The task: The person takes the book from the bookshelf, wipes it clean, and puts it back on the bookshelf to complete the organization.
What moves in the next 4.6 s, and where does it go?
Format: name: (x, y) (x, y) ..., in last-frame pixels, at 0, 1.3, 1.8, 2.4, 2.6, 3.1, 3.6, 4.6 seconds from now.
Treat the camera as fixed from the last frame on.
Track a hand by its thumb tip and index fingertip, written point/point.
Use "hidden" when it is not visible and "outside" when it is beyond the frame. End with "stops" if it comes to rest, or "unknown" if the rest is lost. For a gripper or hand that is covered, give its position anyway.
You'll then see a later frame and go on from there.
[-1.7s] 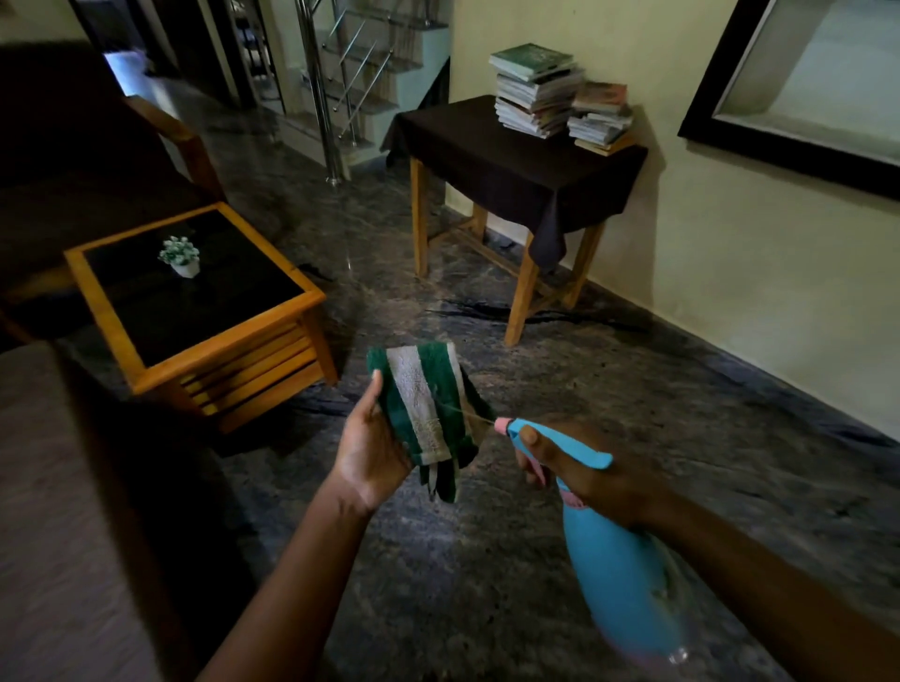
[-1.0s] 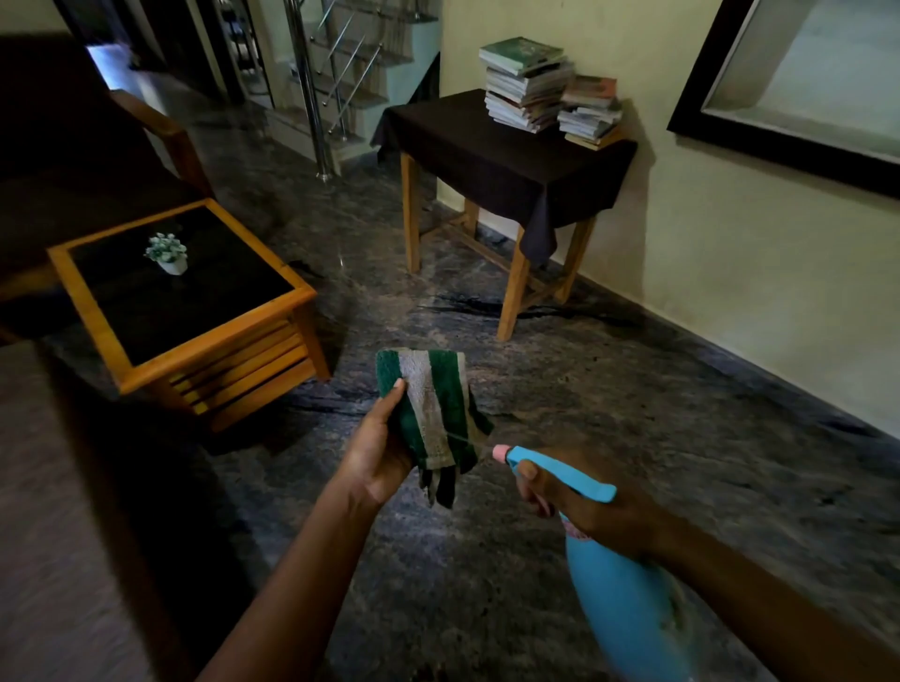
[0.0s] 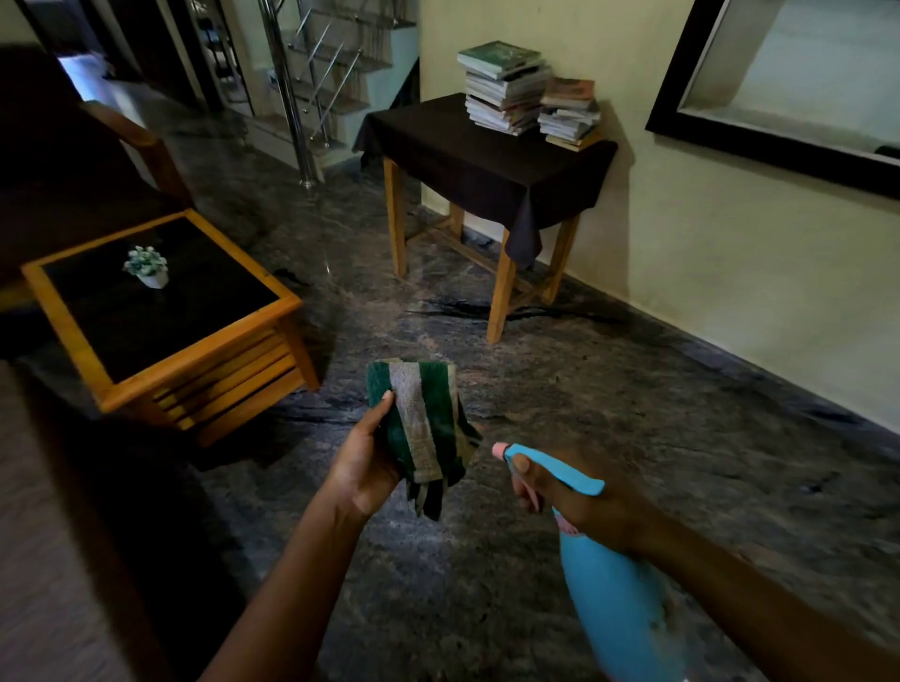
green and white striped cloth: (420, 425) (531, 482) outside outside outside outside outside outside
blue spray bottle with pink nozzle: (607, 577) (656, 647) outside outside outside outside outside outside
left hand: (398, 396)/(425, 394) (532, 458)/(552, 468) outside outside outside outside outside outside
right hand: (516, 452)/(519, 497) (635, 605)/(659, 556) outside outside outside outside outside outside

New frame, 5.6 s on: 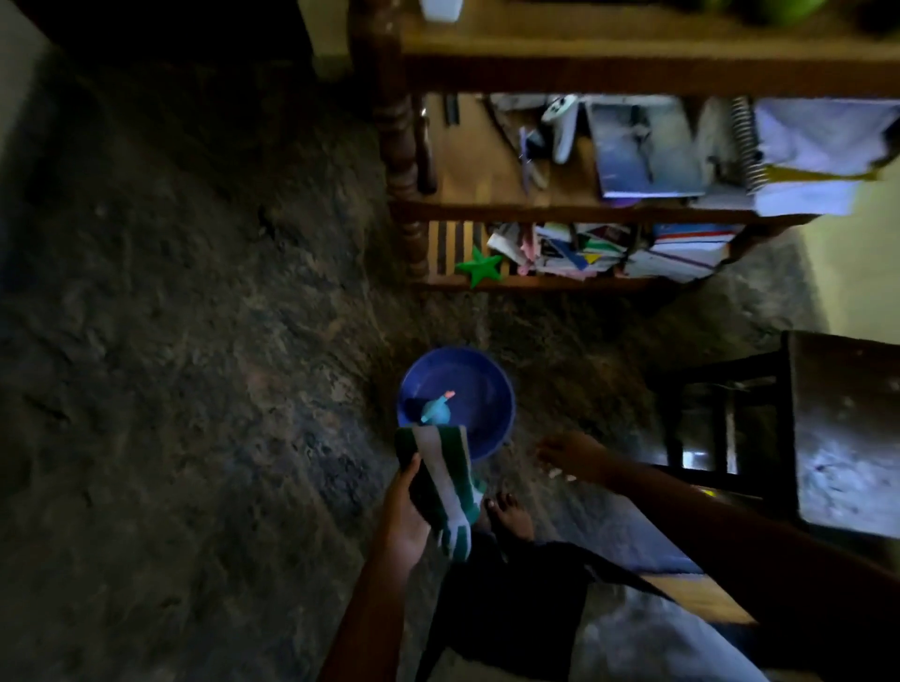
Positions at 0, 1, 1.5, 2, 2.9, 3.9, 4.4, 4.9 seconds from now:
green and white striped cloth: (443, 481) (865, 452) (849, 424) (849, 424) (710, 503) (632, 561) (539, 665) outside
worn brown wooden stool: (837, 429) (837, 429) (837, 429) (841, 441) (701, 470) (617, 520) (526, 601) (421, 680)
left hand: (418, 457)/(444, 454) (815, 375)/(794, 380) (814, 400)/(781, 403) (819, 372)/(807, 389) (613, 480)/(604, 486) (547, 584)/(534, 576) outside/(440, 681) outside
right hand: (539, 449)/(537, 456) outside (849, 479)/(861, 477) (831, 450)/(788, 449) (707, 541)/(679, 542) (627, 592)/(615, 601) outside outside

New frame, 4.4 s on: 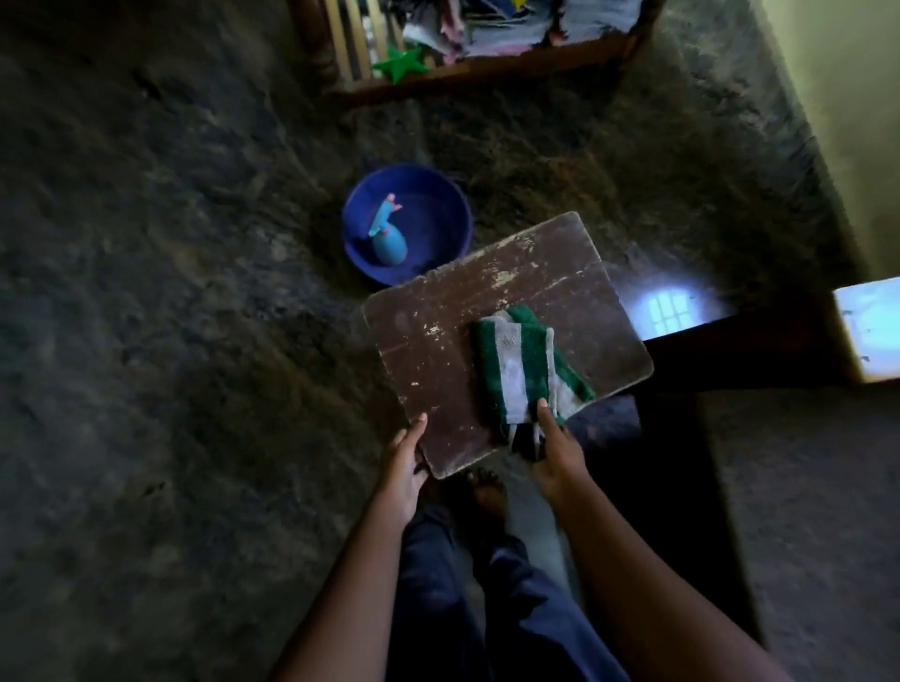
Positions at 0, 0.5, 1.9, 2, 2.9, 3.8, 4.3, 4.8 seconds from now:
green and white striped cloth: (526, 371) (420, 475) (167, 640) (184, 628) outside outside outside outside
worn brown wooden stool: (506, 342) (391, 455) (138, 627) (156, 610) outside outside outside outside
left hand: (430, 418)/(427, 421) (306, 543)/(319, 543) outside/(205, 652) outside/(226, 652) outside outside outside outside
right hand: (529, 402)/(521, 415) (405, 509)/(422, 504) (26, 621)/(69, 559) (44, 605)/(83, 541) outside outside outside outside

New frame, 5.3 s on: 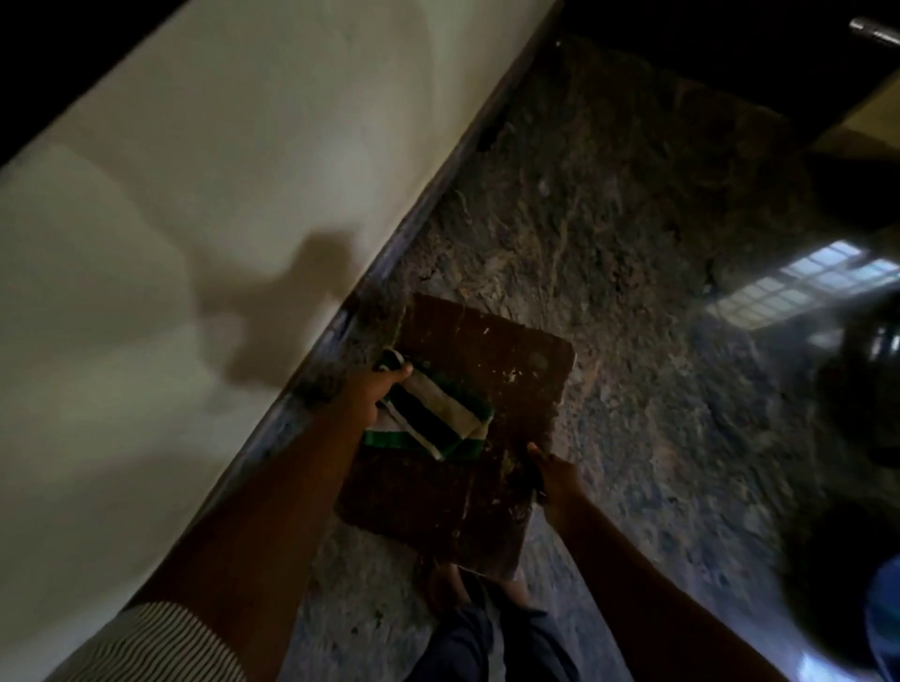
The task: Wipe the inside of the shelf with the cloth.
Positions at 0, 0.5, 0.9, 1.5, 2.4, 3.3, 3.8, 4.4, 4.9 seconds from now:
green and white striped cloth: (426, 411) (424, 388) (417, 388) (430, 400) (732, 281) (541, 358) hidden hidden hidden
worn brown wooden stool: (458, 433) (456, 415) (460, 411) (474, 401) (490, 412) (490, 412) (490, 412) hidden hidden
left hand: (410, 359)/(385, 373) (391, 362)/(382, 360) (364, 463)/(356, 443) (417, 470)/(386, 446) (419, 221)/(435, 188) (378, 169)/(289, 146) unknown
right hand: (528, 443)/(525, 461) (525, 444)/(518, 444) (467, 452)/(456, 410) (457, 363)/(445, 348) (529, 210)/(445, 134) (397, 81)/(370, 66) outside outside unknown

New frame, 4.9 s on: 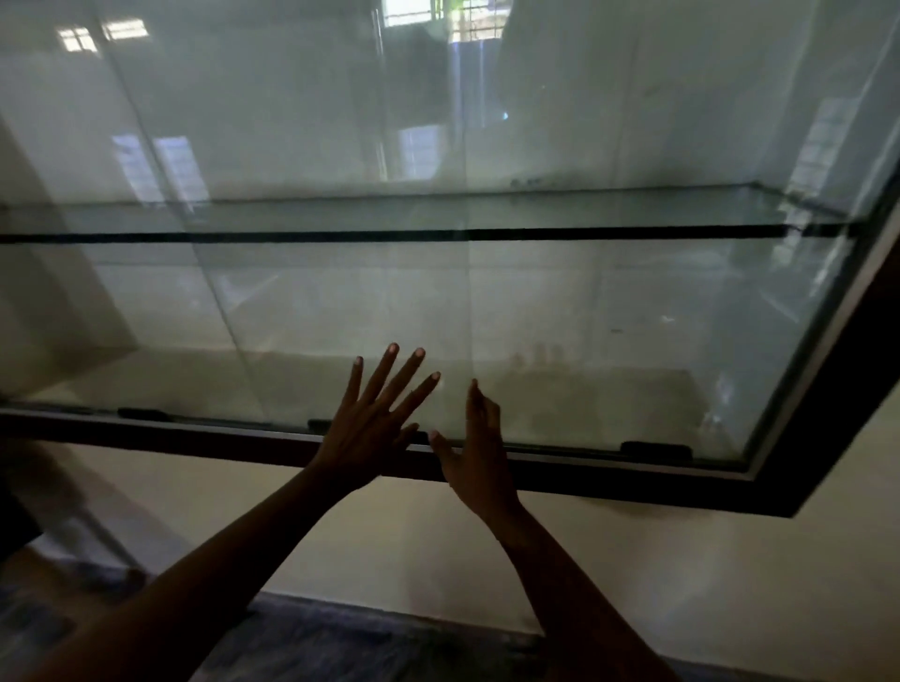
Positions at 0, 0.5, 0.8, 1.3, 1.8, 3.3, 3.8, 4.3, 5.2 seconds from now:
sliding glass panel: (253, 225) (432, 210) stops
sliding glass panel: (541, 232) (540, 224) (535, 228) (505, 227) (480, 229) (211, 236) (145, 244) (117, 240) (190, 360)
left hand: (416, 422)/(433, 364) (650, 359)/(703, 319) (616, 361)/(662, 323) (543, 409)/(527, 348) (487, 390)/(421, 357) (366, 406)/(330, 385) (312, 401)/(280, 381) (291, 401)/(253, 378) outside
right hand: (427, 427)/(466, 376) (690, 360)/(747, 363) (647, 358)/(710, 362) (683, 383)/(730, 364) (675, 384)/(713, 365) (376, 390)/(429, 348) (309, 384)/(362, 347) (292, 392)/(349, 349) outside/(426, 661)

